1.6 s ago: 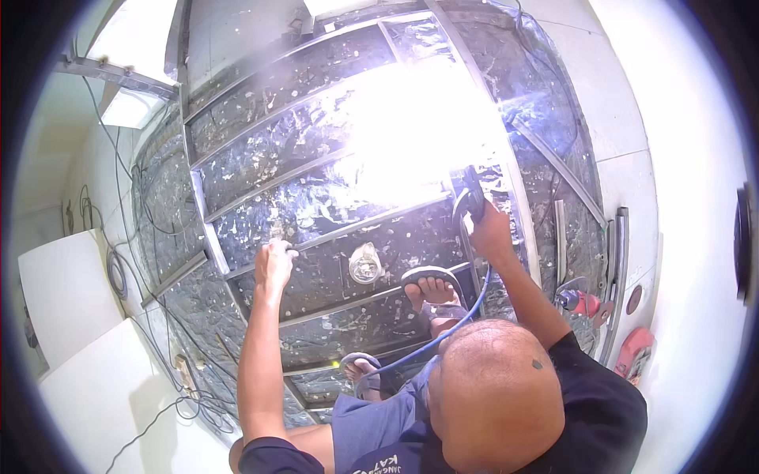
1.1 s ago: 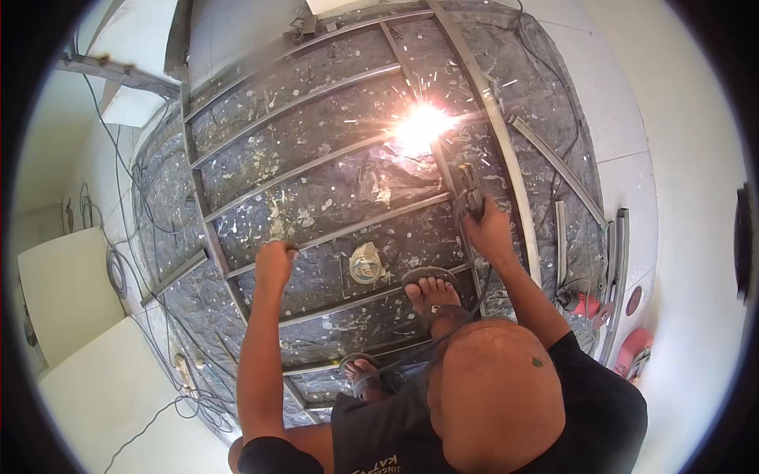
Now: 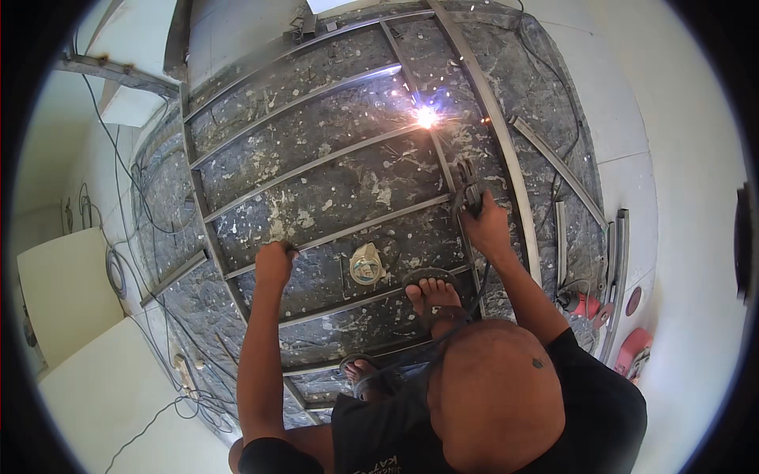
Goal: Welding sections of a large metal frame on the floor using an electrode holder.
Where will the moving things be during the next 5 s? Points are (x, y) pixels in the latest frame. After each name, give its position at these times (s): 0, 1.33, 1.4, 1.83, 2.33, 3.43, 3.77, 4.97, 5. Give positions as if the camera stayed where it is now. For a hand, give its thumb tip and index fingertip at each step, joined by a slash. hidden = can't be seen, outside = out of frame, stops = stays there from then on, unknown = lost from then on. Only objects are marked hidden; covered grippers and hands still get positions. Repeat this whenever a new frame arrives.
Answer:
black electrode holder with cable: (471, 191) (483, 188) (493, 182) (387, 182) (250, 205) (258, 213) stops
left hand: (294, 253)/(291, 249) (294, 253)/(291, 250) (296, 253)/(292, 250) (292, 217)/(289, 233) (299, 211)/(302, 222) (303, 214)/(290, 217) (306, 215)/(299, 220) stops
right hand: (466, 210)/(478, 199) (472, 204)/(483, 198) (476, 200)/(486, 195) (385, 206)/(392, 190) (269, 215)/(266, 198) (272, 218)/(265, 201) stops

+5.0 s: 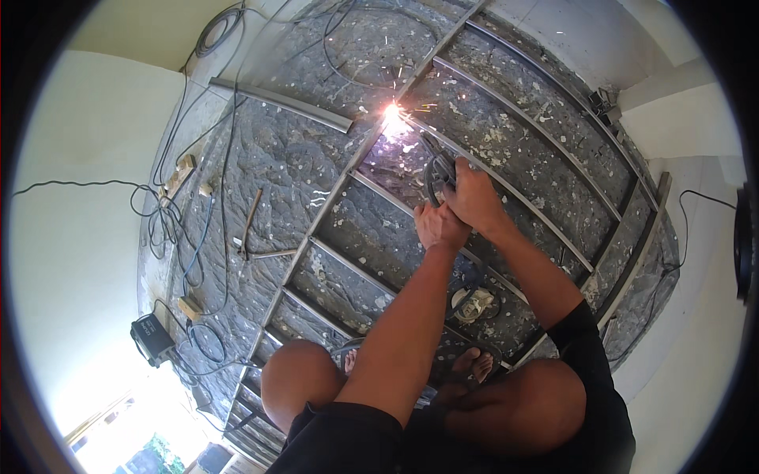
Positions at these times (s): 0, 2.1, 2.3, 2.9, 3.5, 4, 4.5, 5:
black electrode holder with cable: (442, 166) (474, 153) (527, 174) (626, 263) (665, 313) (636, 311) (599, 290) (599, 281)
left hand: (467, 210)/(455, 205) (464, 209)/(455, 211) (465, 203)/(453, 211) (467, 207)/(451, 212) (494, 309)/(450, 334) (476, 250)/(473, 226) (475, 180)/(475, 171) (478, 183)/(477, 173)
right hand: (447, 187)/(459, 169) (469, 176)/(481, 167) (510, 189)/(520, 184) (604, 262)/(600, 266) (675, 293)/(670, 287) (624, 312)/(624, 312) (586, 302)/(595, 306) (584, 290)/(594, 295)

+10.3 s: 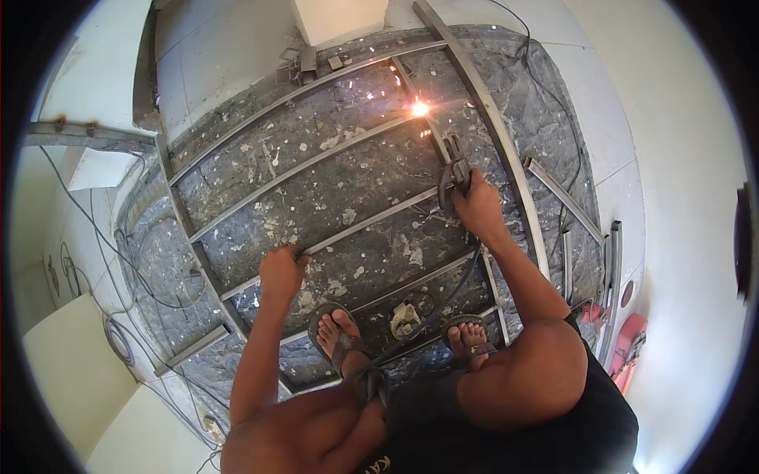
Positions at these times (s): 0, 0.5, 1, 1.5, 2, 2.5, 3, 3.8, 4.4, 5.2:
black electrode holder with cable: (459, 168) (463, 165) (459, 168) (494, 139) (278, 204) (246, 236) stops
left hand: (308, 259)/(301, 251) (308, 259)/(301, 252) (309, 260)/(300, 252) (318, 248)/(304, 251) (315, 224)/(306, 231) (332, 230)/(313, 216) stops
right hand: (457, 190)/(468, 177) (459, 188)/(471, 178) (458, 190)/(468, 179) (476, 166)/(487, 162) (303, 229)/(300, 202) (261, 249)/(260, 231) stops

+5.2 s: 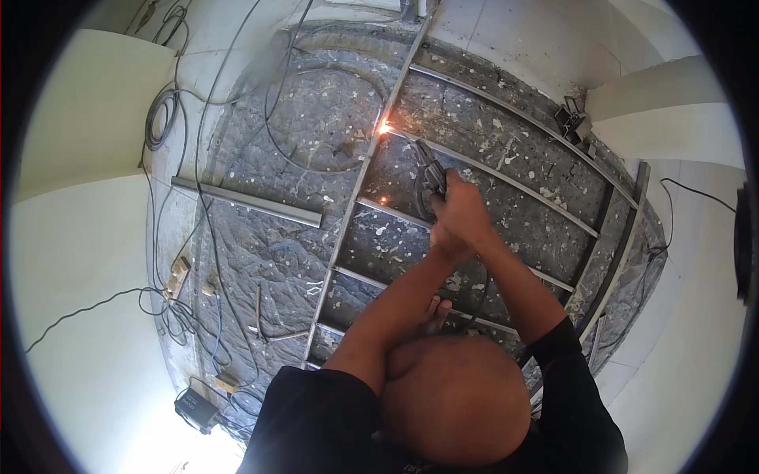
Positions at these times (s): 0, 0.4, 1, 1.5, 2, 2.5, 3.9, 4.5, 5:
black electrode holder with cable: (433, 173) (430, 171) (429, 171) (430, 171) (428, 171) (428, 173) (508, 177) (597, 256) (609, 265)
left hand: (481, 234)/(474, 215) (478, 234)/(471, 215) (477, 233)/(472, 214) (480, 235)/(474, 214) (478, 234)/(472, 213) (479, 235)/(474, 213) (478, 234)/(472, 218) (483, 170)/(482, 166) (483, 174)/(473, 163)
right hand: (435, 196)/(448, 183) (432, 194)/(445, 181) (430, 194)/(442, 180) (431, 194)/(444, 181) (430, 194)/(443, 180) (431, 197)/(444, 182) (489, 196)/(500, 187) (575, 260)/(579, 259) (594, 269)/(602, 271)

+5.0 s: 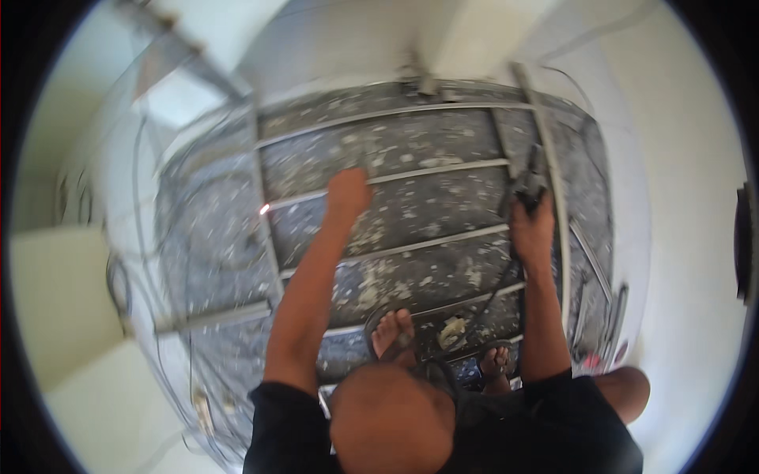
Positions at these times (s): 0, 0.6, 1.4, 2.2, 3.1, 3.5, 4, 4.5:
black electrode holder with cable: (531, 181) (536, 150) (515, 147) stops
left hand: (372, 186)/(359, 183) (357, 121)/(350, 115) (348, 126)/(340, 115) (346, 126)/(339, 115) stops
right hand: (517, 196)/(529, 192) (526, 165)/(538, 167) (508, 161)/(521, 162) (508, 159)/(518, 161) (503, 161)/(516, 163) stops

